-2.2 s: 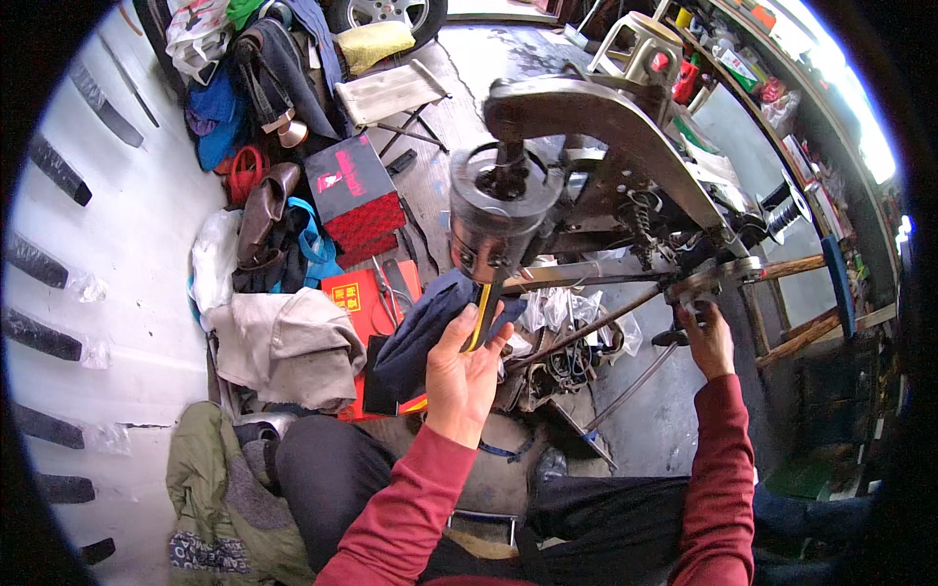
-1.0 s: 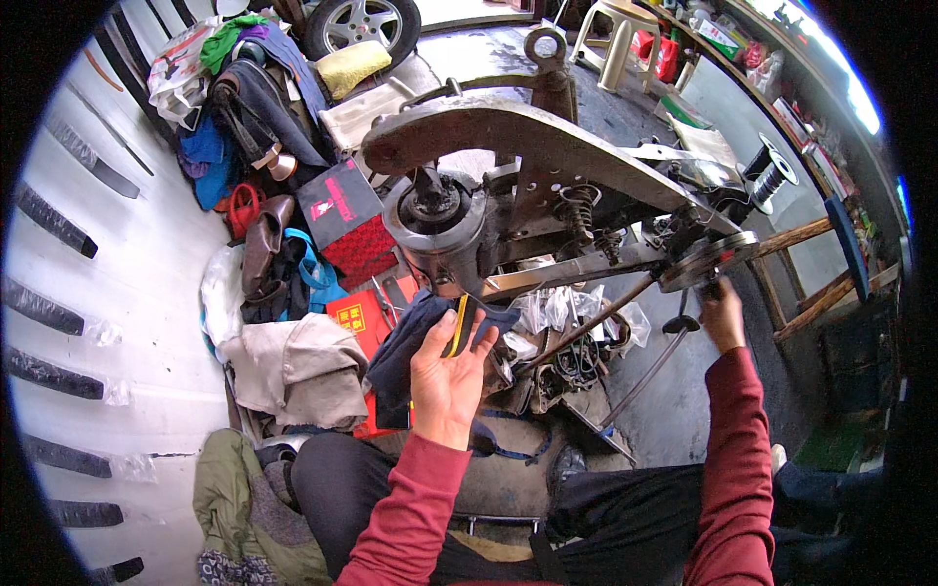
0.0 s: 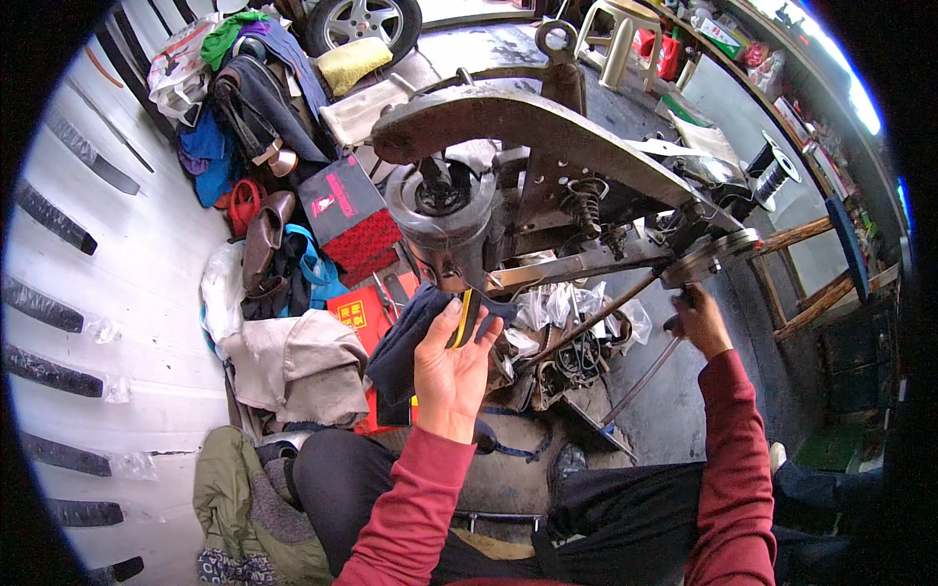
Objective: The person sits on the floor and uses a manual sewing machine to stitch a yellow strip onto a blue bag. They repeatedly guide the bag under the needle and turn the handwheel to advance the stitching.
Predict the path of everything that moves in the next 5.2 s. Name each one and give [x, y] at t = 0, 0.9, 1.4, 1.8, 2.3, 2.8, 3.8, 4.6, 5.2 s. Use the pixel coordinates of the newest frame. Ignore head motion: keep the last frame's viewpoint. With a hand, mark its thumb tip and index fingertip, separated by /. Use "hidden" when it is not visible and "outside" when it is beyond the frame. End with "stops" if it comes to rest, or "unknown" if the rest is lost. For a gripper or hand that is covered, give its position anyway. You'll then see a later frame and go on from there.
navy blue bag with yellow strip: [413, 330] [409, 330] [402, 331] [405, 330] [407, 330] [408, 330] [433, 330] [445, 325] [454, 311]
left hand: [451, 308]/[456, 303] [450, 303]/[456, 292] [444, 303]/[455, 294] [444, 307]/[455, 296] [447, 305]/[457, 294] [445, 302]/[458, 294] [450, 367]/[459, 378] [447, 345]/[437, 322] [454, 320]/[442, 321]
right hand: [676, 297]/[675, 290] [698, 290]/[699, 281] [739, 263]/[741, 262] [708, 275]/[703, 266] [671, 295]/[671, 294] [689, 295]/[698, 282] [459, 312]/[452, 308] [454, 323]/[448, 316] [463, 328]/[457, 310]

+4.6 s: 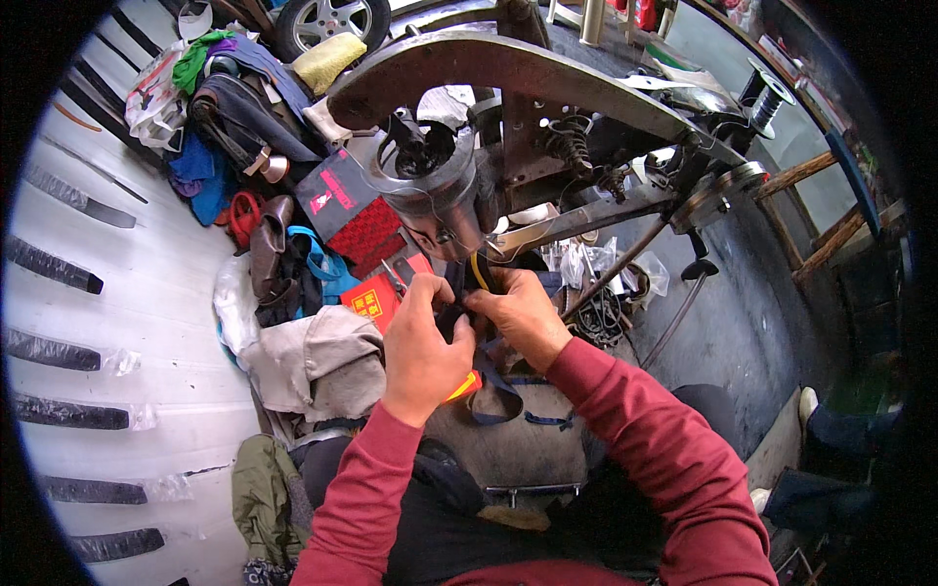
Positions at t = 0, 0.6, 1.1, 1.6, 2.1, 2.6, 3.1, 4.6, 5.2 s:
navy blue bag with yellow strip: [456, 299] [464, 284] [470, 293] [473, 310] [469, 285] [471, 283] [469, 284] [460, 287] [438, 324]
left hand: [460, 319]/[447, 297] [464, 293]/[452, 295] [458, 299]/[450, 298] [458, 300]/[450, 298] [458, 300]/[449, 296] [461, 301]/[454, 299] [463, 309]/[457, 301] [442, 316]/[454, 302] [498, 365]/[538, 371]
right hand: [465, 296]/[458, 290] [475, 300]/[467, 283] [475, 300]/[473, 280] [487, 290]/[482, 296] [476, 295]/[475, 295] [482, 298]/[488, 287] [487, 306]/[481, 288] [473, 309]/[472, 308] [469, 304]/[470, 314]

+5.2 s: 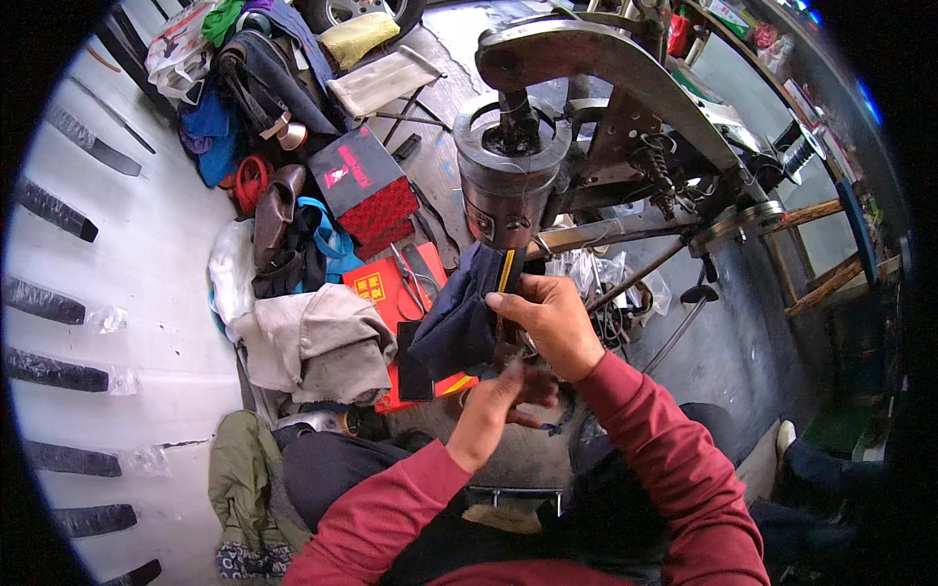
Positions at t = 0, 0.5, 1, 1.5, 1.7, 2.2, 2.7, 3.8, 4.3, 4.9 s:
navy blue bag with yellow strip: [457, 315] [447, 305] [443, 303] [441, 299] [438, 299] [439, 301] [437, 303] [442, 306] stops
left hand: [517, 362]/[550, 373] [470, 298]/[505, 293] [481, 294]/[490, 296] [482, 295]/[495, 295] [480, 295]/[494, 294] [484, 293]/[499, 290] [483, 295]/[498, 293] [493, 308]/[506, 305] [480, 302]/[490, 300] [479, 297]/[489, 300]
right hand: [492, 298]/[491, 308] [495, 300]/[490, 308] [494, 302]/[489, 302] [495, 308]/[489, 307] [494, 311]/[487, 308] [494, 313]/[507, 313] [493, 335]/[505, 318] [601, 276]/[606, 254] [690, 273]/[696, 273] [715, 257]/[714, 263]

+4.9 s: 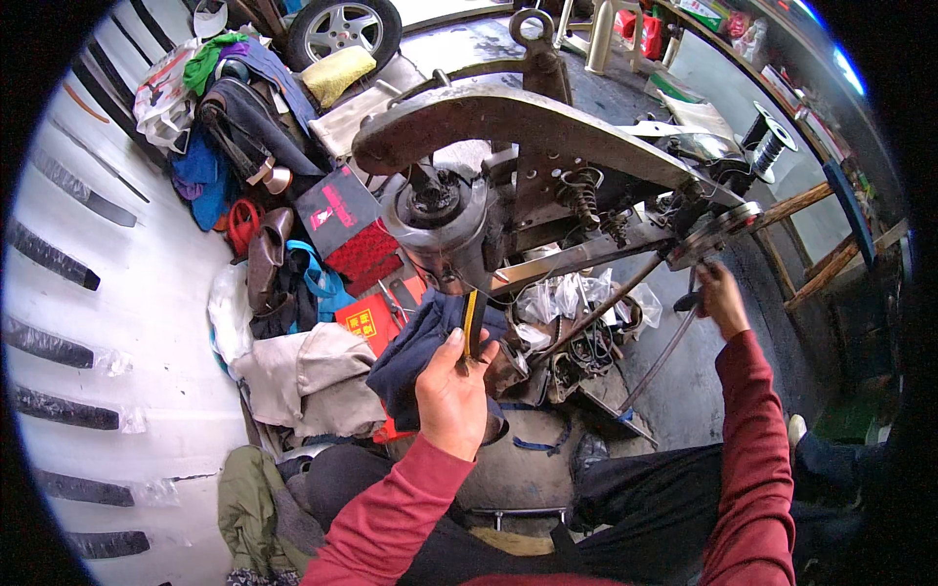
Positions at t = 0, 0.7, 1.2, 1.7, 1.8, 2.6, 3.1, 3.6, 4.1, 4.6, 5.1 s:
navy blue bag with yellow strip: [422, 343] [423, 339] [421, 339] [419, 342] [419, 339] [415, 338] [414, 336] [409, 332] [407, 332] [412, 326] [406, 323]
left hand: [452, 334]/[462, 336] [454, 335]/[464, 334] [457, 331]/[465, 332] [458, 328]/[467, 330] [458, 325]/[467, 328] [457, 323]/[469, 318] [456, 319]/[469, 313] [457, 315]/[469, 307] [455, 314]/[467, 308] [458, 308]/[471, 302] [438, 299]/[462, 287]
right hand: [700, 265]/[700, 271] [711, 257]/[709, 257] [723, 250]/[716, 252] [740, 239]/[734, 238] [748, 236]/[748, 234] [726, 251]/[722, 251] [739, 245]/[734, 244] [749, 237]/[746, 235] [736, 246]/[731, 243] [668, 281]/[665, 287] [491, 310]/[487, 307]

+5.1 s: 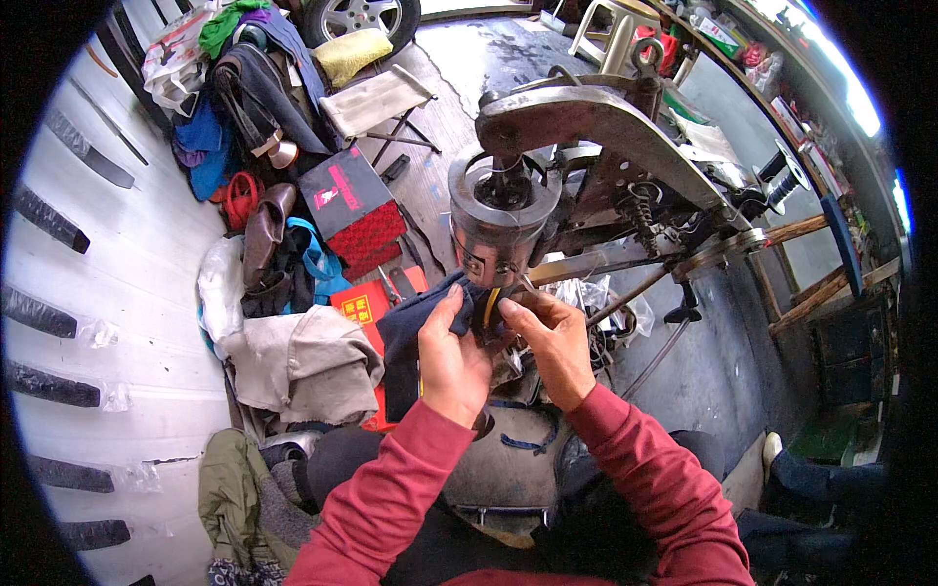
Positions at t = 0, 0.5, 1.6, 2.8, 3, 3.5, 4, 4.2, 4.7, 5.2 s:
left hand: [452, 290]/[477, 280] [455, 293]/[479, 287] [456, 295]/[472, 290] [456, 301]/[474, 299] [456, 300]/[475, 300] [456, 298]/[477, 299] [460, 295]/[477, 292] stops
right hand: [506, 305]/[500, 303] [493, 300]/[485, 308] [476, 322]/[476, 312] [677, 291]/[677, 290] [746, 260]/[744, 250] [726, 278]/[725, 265] [736, 272]/[732, 266] [724, 272]/[722, 267] [708, 280]/[706, 272] [700, 291]/[700, 282]

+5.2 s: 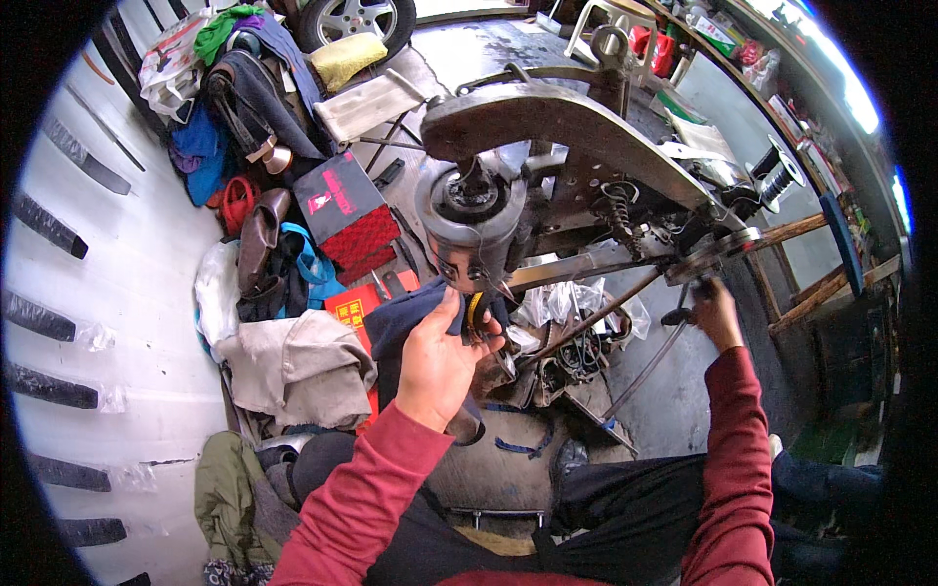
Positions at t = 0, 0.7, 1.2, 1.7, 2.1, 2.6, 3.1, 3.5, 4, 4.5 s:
navy blue bag with yellow strip: [406, 315] [411, 316] [419, 322] [459, 313] [468, 316] stops
left hand: [445, 295]/[471, 299] [444, 295]/[477, 303] [448, 311]/[482, 335] [477, 320]/[442, 311] [449, 312]/[437, 307] [452, 307]/[441, 306] [449, 304]/[440, 304] [450, 305]/[443, 304] [449, 299]/[442, 296] [452, 294]/[442, 297]
right hand: [696, 293]/[696, 283] [707, 279]/[703, 272] [672, 299]/[675, 289] [669, 296]/[671, 285] [670, 296]/[672, 289] [667, 297]/[667, 288] [747, 265]/[749, 254] [708, 280]/[703, 269] [674, 296]/[677, 297] [716, 277]/[716, 271]

